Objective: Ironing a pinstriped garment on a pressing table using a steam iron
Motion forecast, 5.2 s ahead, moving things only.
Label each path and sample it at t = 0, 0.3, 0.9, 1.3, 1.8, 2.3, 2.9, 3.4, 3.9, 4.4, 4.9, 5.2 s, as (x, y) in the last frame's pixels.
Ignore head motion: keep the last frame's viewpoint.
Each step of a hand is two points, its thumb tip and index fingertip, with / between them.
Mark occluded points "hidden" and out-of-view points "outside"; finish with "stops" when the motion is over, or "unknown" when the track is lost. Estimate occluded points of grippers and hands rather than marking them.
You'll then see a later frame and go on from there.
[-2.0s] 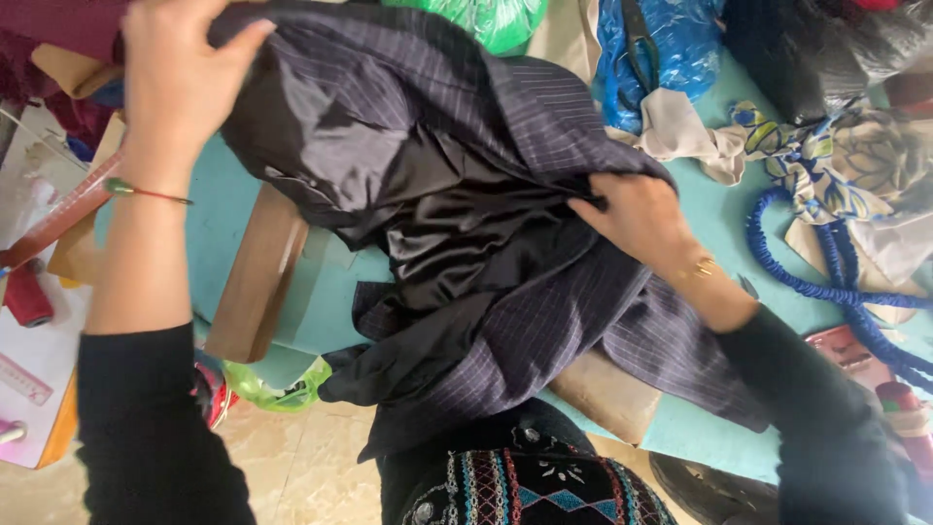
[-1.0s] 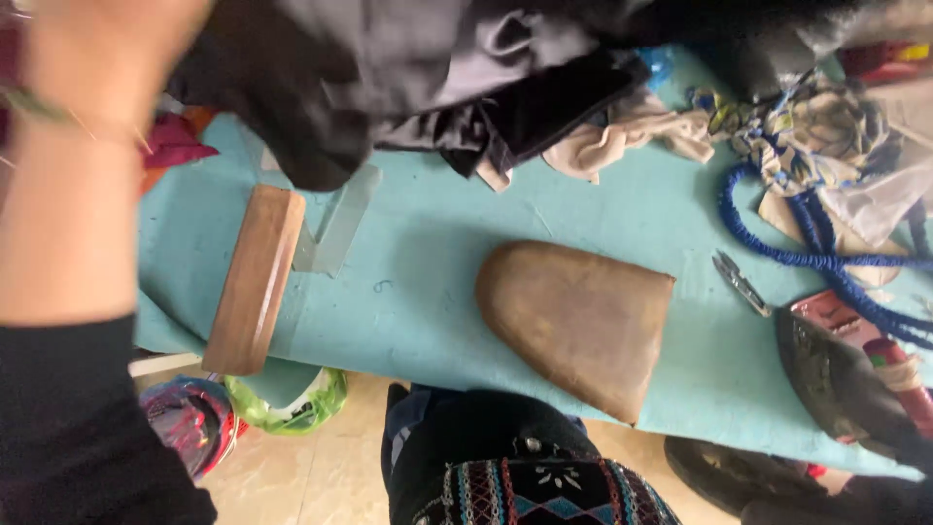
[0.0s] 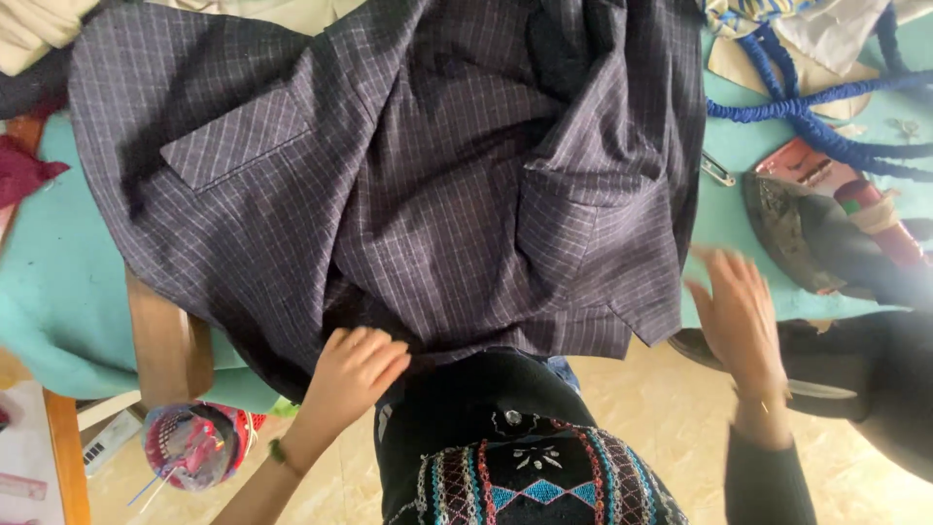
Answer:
dark pinstriped jacket: (415, 175) (424, 181) (438, 189) (439, 188) (440, 182) (438, 159) (454, 167) (442, 177) (453, 188) stops
steam iron with red handle: (838, 233) (838, 233) (838, 233) (838, 233) (838, 233) (838, 233) (838, 233) (838, 233) (838, 233) (846, 237) (862, 253) (743, 276)
left hand: (409, 358)/(403, 353) (484, 391)/(483, 390) (488, 388)/(488, 354) (496, 333)/(501, 335) (570, 358)/(574, 356) (538, 171)/(508, 167) (557, 127)/(548, 133) (567, 144)/(572, 135) (515, 207)/(498, 160) (609, 284)/(606, 235) (623, 324)/(607, 273) (569, 362)/(563, 337)
right hand: (687, 283)/(694, 254) (611, 217)/(631, 203) (695, 262)/(694, 283) (729, 201)/(756, 190) (748, 180)/(789, 138) (587, 267)/(600, 229) (690, 259)/(721, 271) (534, 283)/(549, 223) (615, 321)/(645, 267) (854, 234)/(891, 227) (882, 223)/(889, 207) (774, 269)/(770, 230)

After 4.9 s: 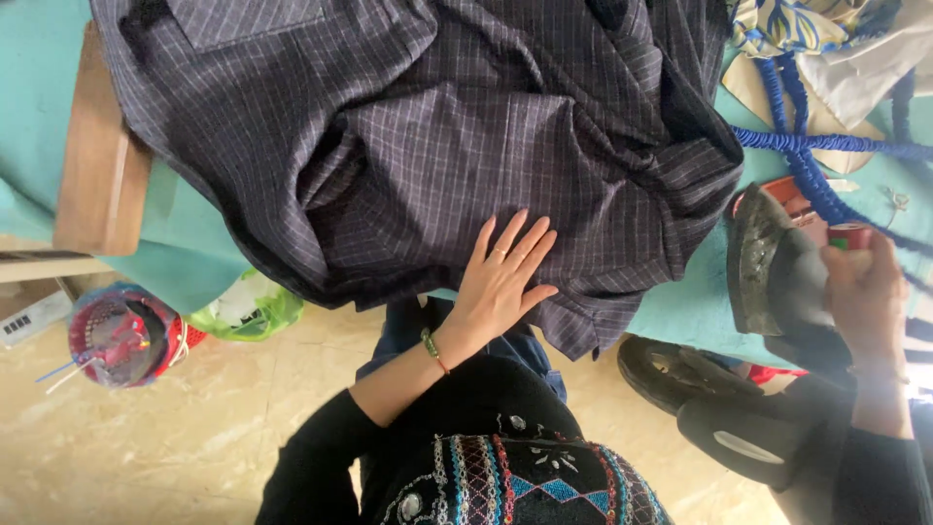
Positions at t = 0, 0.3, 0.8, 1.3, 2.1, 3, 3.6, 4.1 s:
dark pinstriped jacket: (430, 131) (430, 131) (373, 133) (385, 125) (391, 137) (381, 143) (382, 141) (376, 119)
steam iron with red handle: (809, 284) (679, 258) (478, 123) (499, 165) (533, 193) (507, 153) (507, 138) (552, 160)
left hand: (558, 289)/(554, 232) (490, 305)/(491, 279) (385, 242)/(343, 209) (385, 253)/(369, 211) (370, 272)/(342, 232) (350, 324)/(337, 333) (352, 320)/(342, 324) (366, 283)/(362, 263)
right hand: (834, 255)/(845, 242) (712, 253)/(718, 212) (439, 97)/(480, 75) (470, 174)/(500, 143) (519, 257)/(518, 202) (479, 163)/(509, 117) (469, 113)/(515, 89) (541, 119)/(592, 81)

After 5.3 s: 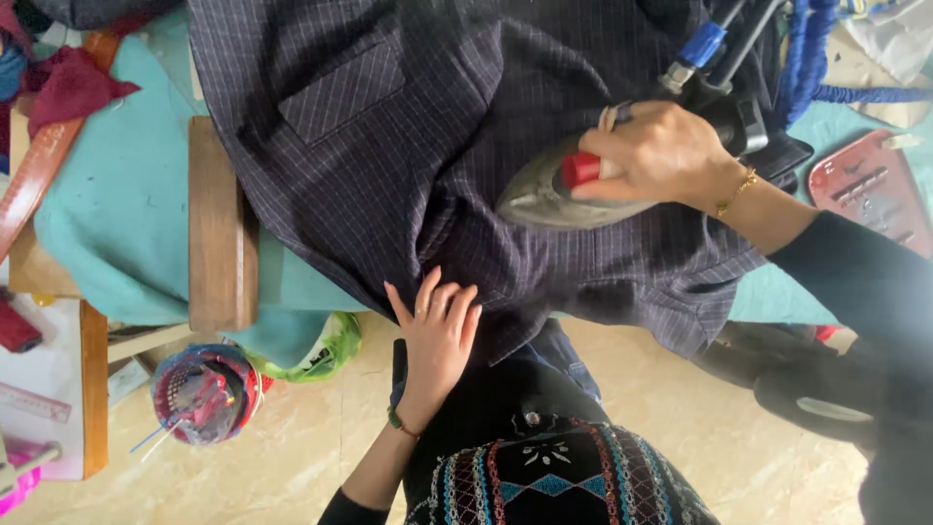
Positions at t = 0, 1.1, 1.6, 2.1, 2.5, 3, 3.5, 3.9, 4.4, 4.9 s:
dark pinstriped jacket: (452, 160) (516, 183) (515, 196) (511, 155) (523, 161) (515, 168) (483, 165) (462, 197) (438, 183) (425, 241)
steam iron with red handle: (612, 172) (924, 269) (932, 239) (914, 249) stops
left hand: (478, 305)/(476, 293) (532, 334)/(542, 333) (471, 331)/(482, 304) (411, 207)/(419, 178) (507, 257)/(503, 223) (221, 370)/(199, 308) (330, 276)/(325, 263) (169, 358)/(164, 301) (240, 289)/(242, 274) (213, 299)/(224, 269)
right hand: (575, 192)/(596, 151) outside (872, 216)/(888, 178) (804, 186)/(832, 168) (816, 272)/(846, 259) (730, 315)/(723, 311) (740, 196)/(752, 170) (764, 98)/(771, 81) (674, 97)/(693, 102) (776, 384)/(789, 390)

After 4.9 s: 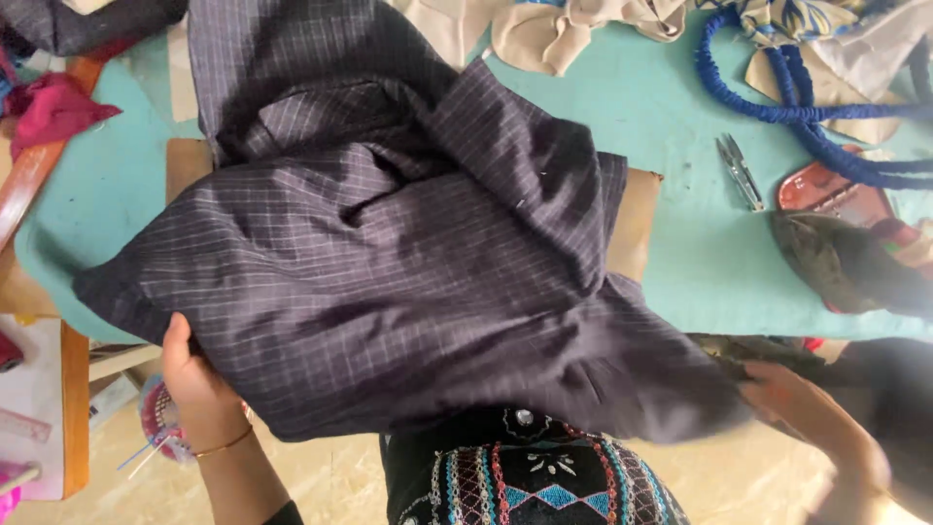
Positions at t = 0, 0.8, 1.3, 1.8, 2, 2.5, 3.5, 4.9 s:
dark pinstriped jacket: (401, 255) (444, 205) (459, 199) (485, 199) (485, 199) (485, 199) (420, 222) (445, 213)
steam iron with red handle: (863, 262) (863, 262) (863, 262) (863, 262) (863, 262) (883, 253) (526, 196) (688, 229)
left hand: (179, 316)/(193, 286) (121, 116)/(143, 83) (231, 149)/(230, 152) (309, 137)/(259, 87) (553, 231)/(556, 193) (417, 222)/(393, 188) (262, 164)/(244, 185) (262, 164)/(254, 178)
right hand: (749, 395)/(760, 401) (810, 177)/(811, 178) (658, 228)/(662, 197) (660, 201)/(680, 163) (564, 242)/(570, 197) (871, 245)/(916, 201) (457, 207)/(499, 170) (667, 194)/(701, 190)

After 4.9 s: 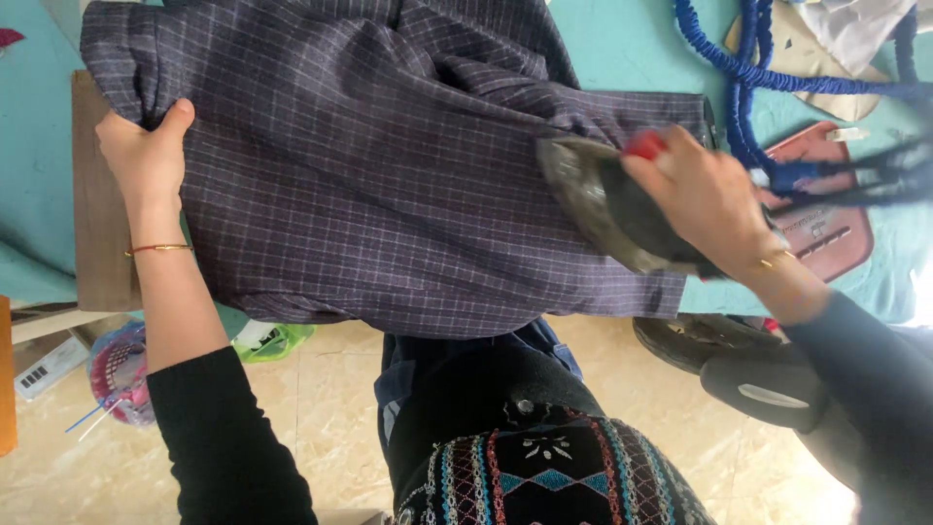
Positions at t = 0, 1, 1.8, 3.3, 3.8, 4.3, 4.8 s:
dark pinstriped jacket: (401, 175) (393, 181) (441, 190) stops
steam iron with red handle: (649, 204) (569, 205) (536, 164) (644, 161) (636, 159) (638, 164) (644, 160)
left hand: (185, 105)/(176, 121) (187, 104)/(174, 99) (444, 131)/(428, 69) (598, 167)/(549, 131) stops
right hand: (628, 163)/(665, 162) (514, 200)/(555, 171) (446, 128)/(473, 129) (630, 195)/(618, 199) (670, 200)/(663, 208) (612, 202)/(617, 210) (772, 221)/(767, 221)

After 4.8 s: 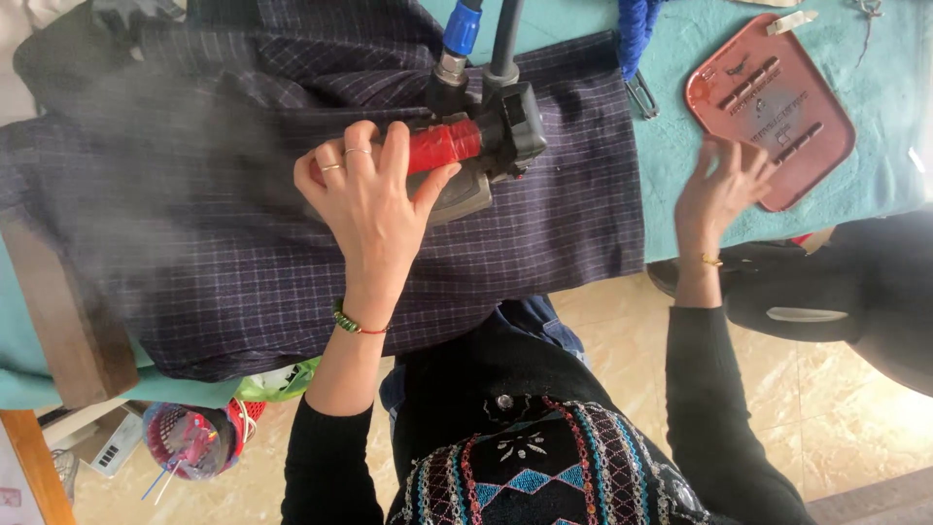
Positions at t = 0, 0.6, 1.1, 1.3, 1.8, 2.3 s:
steam iron with red handle: (426, 163) (425, 165) (425, 164) (425, 165) (394, 175) (446, 217)
left hand: (460, 156)/(395, 140) (461, 156)/(394, 142) (460, 157)/(395, 139) (461, 160)/(396, 141) (368, 175)/(337, 133) (68, 228)/(43, 258)
right hand: (711, 144)/(708, 145) (692, 156)/(692, 152) (557, 165)/(563, 169) (594, 156)/(592, 164) (390, 219)/(406, 131) (415, 230)/(445, 199)

